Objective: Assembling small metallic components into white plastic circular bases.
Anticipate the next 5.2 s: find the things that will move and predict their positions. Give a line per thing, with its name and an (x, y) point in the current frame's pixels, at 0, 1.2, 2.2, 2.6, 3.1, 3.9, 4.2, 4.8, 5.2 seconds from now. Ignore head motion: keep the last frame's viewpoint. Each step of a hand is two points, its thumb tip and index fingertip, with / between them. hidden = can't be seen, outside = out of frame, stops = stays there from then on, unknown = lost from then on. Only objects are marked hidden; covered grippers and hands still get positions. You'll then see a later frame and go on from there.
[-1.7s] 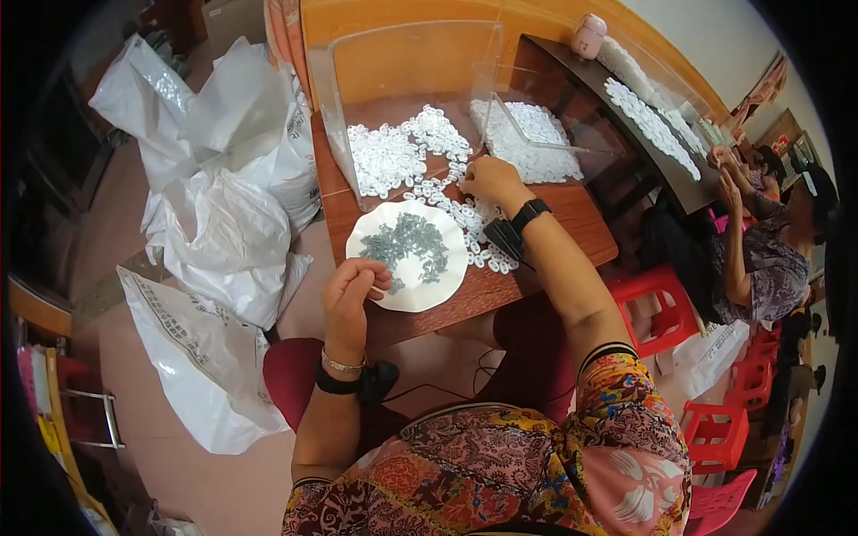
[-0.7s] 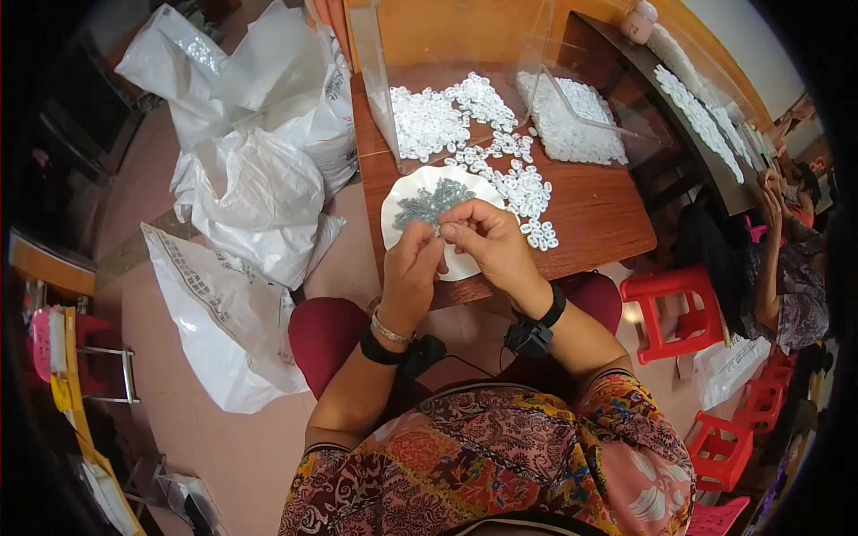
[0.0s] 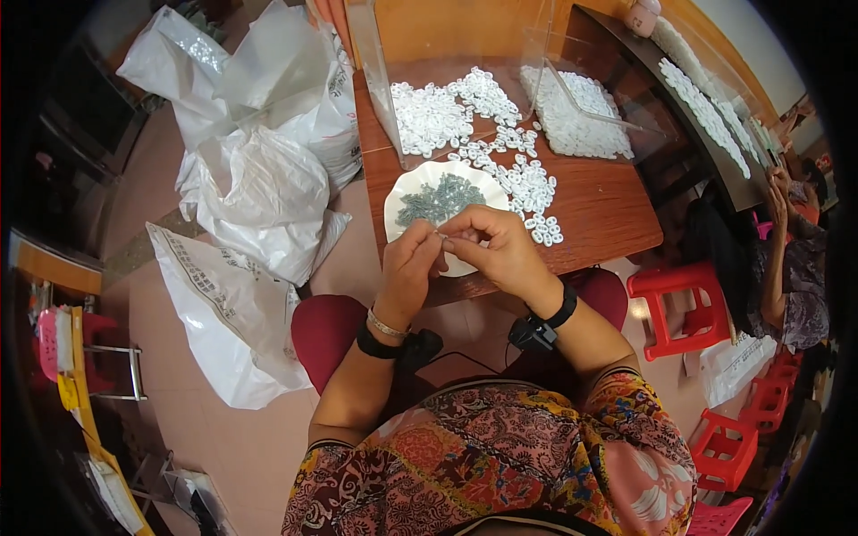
white plastic base: (441, 237) (426, 169) (435, 196) (453, 205) (458, 209) (457, 206) (455, 210) hidden hidden
left hand: (433, 237)/(440, 248) (425, 173)/(432, 186) (435, 200)/(439, 215) (449, 210)/(450, 223) (459, 213)/(456, 227) (455, 210)/(454, 226) (455, 213)/(453, 229) (434, 210)/(439, 223) (430, 211)/(435, 222)
right hand: (448, 244)/(444, 233) (457, 198)/(467, 200) (462, 188)/(458, 192) (465, 200)/(460, 200) (468, 203)/(469, 204) (468, 198)/(466, 202) (463, 203)/(469, 203) (510, 169)/(510, 161) (550, 184)/(553, 176)

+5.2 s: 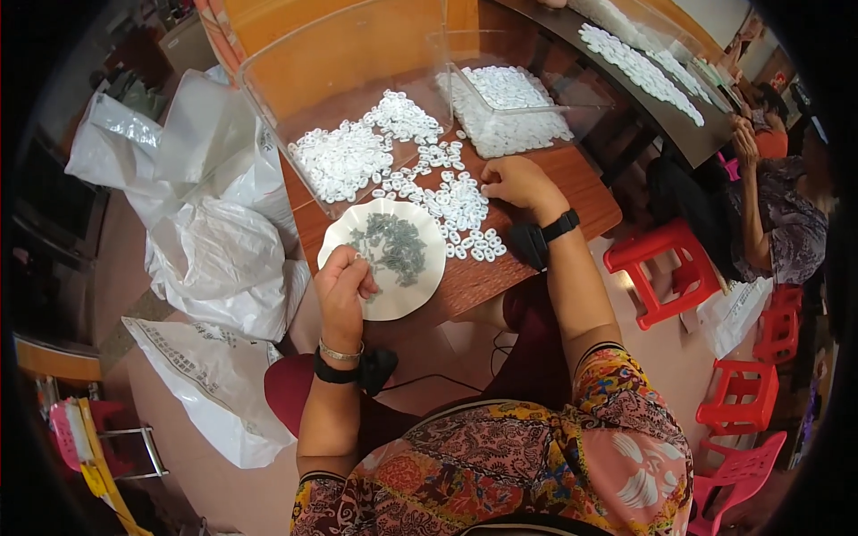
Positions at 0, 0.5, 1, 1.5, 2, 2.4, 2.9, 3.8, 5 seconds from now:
white plastic cover piece: hidden hidden (455, 182) (397, 244) (395, 244) (396, 235) stops
left hand: (359, 260)/(367, 270) (362, 261)/(369, 271) (365, 259)/(374, 268) (392, 255)/(405, 261) (379, 255)/(394, 259) stops
right hand: (488, 191)/(490, 182) (472, 195)/(474, 189) (461, 189)/(455, 181) (406, 245)/(396, 239) (409, 249)/(388, 240) (405, 238)/(391, 231) (397, 232)/(385, 225) (403, 229)/(396, 225) (401, 233)/(394, 226)

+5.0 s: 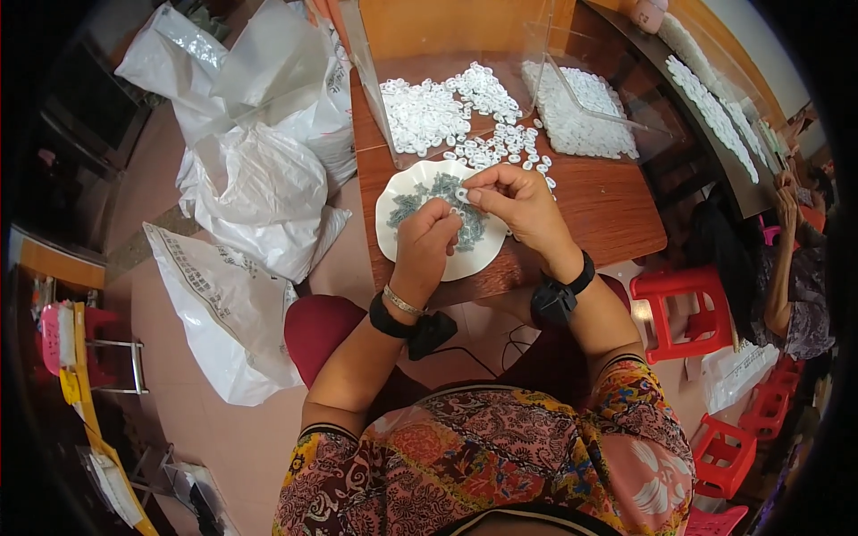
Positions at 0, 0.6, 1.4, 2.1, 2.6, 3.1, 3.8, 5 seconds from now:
white plastic cover piece: (464, 194) (466, 194) (459, 201) (458, 209) (456, 215) (455, 225) hidden hidden
right hand: (472, 196)/(465, 189) (477, 190)/(468, 185) (468, 201)/(462, 194) (462, 229)/(454, 203) (458, 228)/(451, 202) (454, 231)/(449, 218) (609, 89)/(614, 72) (503, 176)/(499, 168)

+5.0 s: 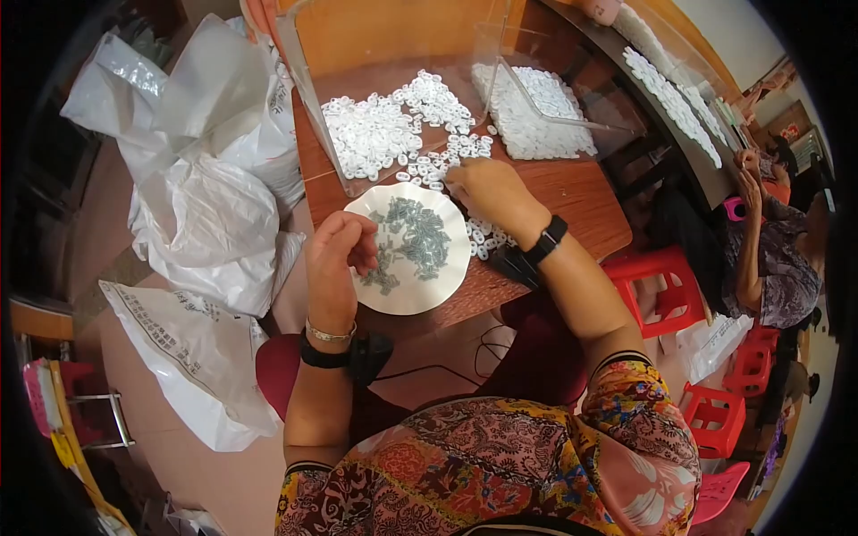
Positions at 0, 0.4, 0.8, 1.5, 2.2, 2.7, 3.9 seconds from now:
white plastic base: hidden hidden hidden hidden hidden (452, 186) (384, 227)
left hand: (347, 222)/(367, 231) (342, 221)/(364, 230) (344, 223)/(366, 232) (412, 233)/(431, 240) (367, 226)/(387, 233) (375, 230)/(393, 237) (376, 222)/(388, 236)
right hand: (459, 191)/(455, 183) (466, 174)/(463, 169) (461, 177)/(458, 174) (451, 172)/(443, 162) (458, 171)/(457, 169) (456, 188)/(453, 183) (431, 256)/(423, 242)

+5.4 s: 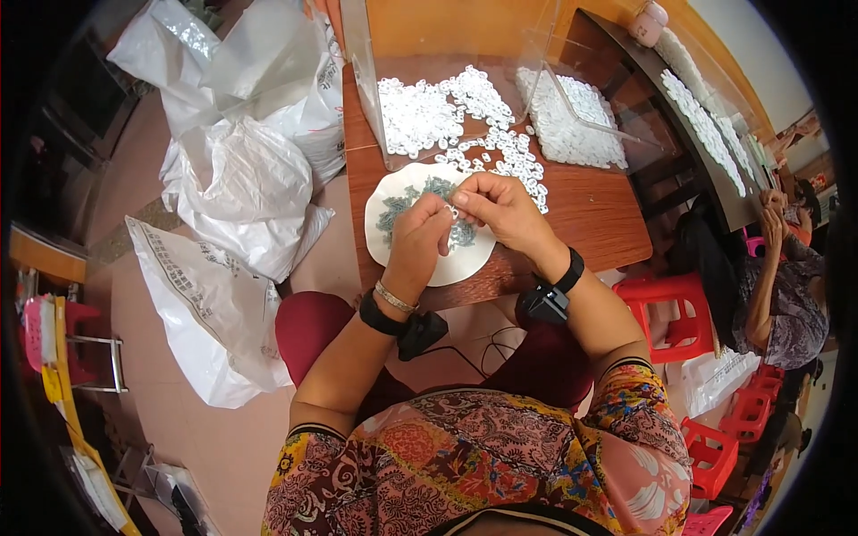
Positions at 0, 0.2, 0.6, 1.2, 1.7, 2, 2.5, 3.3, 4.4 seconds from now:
left hand: (445, 208)/(449, 225) (445, 210)/(446, 227) (447, 210)/(446, 227) (444, 213)/(443, 225) (440, 210)/(438, 223) (443, 212)/(440, 224) (446, 218)/(442, 232) (422, 202)/(427, 218) (440, 210)/(448, 225)
right hand: (458, 196)/(456, 207) (460, 194)/(458, 205) (460, 195)/(456, 206) (455, 203)/(456, 212) (457, 198)/(451, 203) (460, 203)/(459, 208) (464, 209)/(467, 209) (538, 184)/(539, 178) (508, 192)/(493, 174)

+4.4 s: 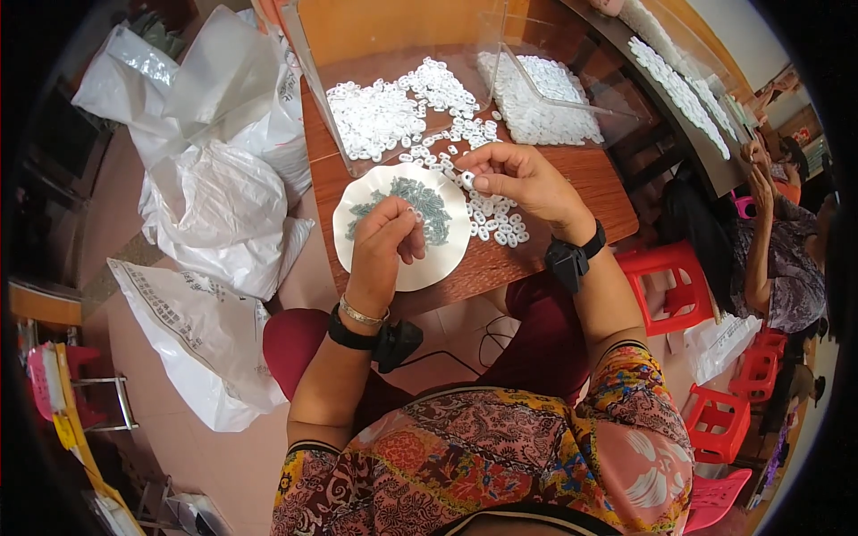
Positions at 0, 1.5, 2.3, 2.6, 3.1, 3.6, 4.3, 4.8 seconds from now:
white plastic cover piece: (468, 178) (442, 197) (432, 197) (434, 199) (434, 203) (427, 212) (430, 215) (434, 220)
left hand: (406, 212)/(416, 226) (424, 218)/(431, 233) (418, 218)/(424, 234) (419, 219)/(421, 232) (423, 221)/(423, 233) (422, 221)/(422, 234) (421, 214)/(432, 229) (418, 211)/(431, 228)
right hand: (475, 184)/(457, 168) (449, 198)/(432, 186) (443, 197)/(434, 188) (445, 198)/(436, 191) (446, 205)/(438, 197) (438, 216)/(431, 207) (433, 235)/(427, 209) (433, 232)/(427, 211)

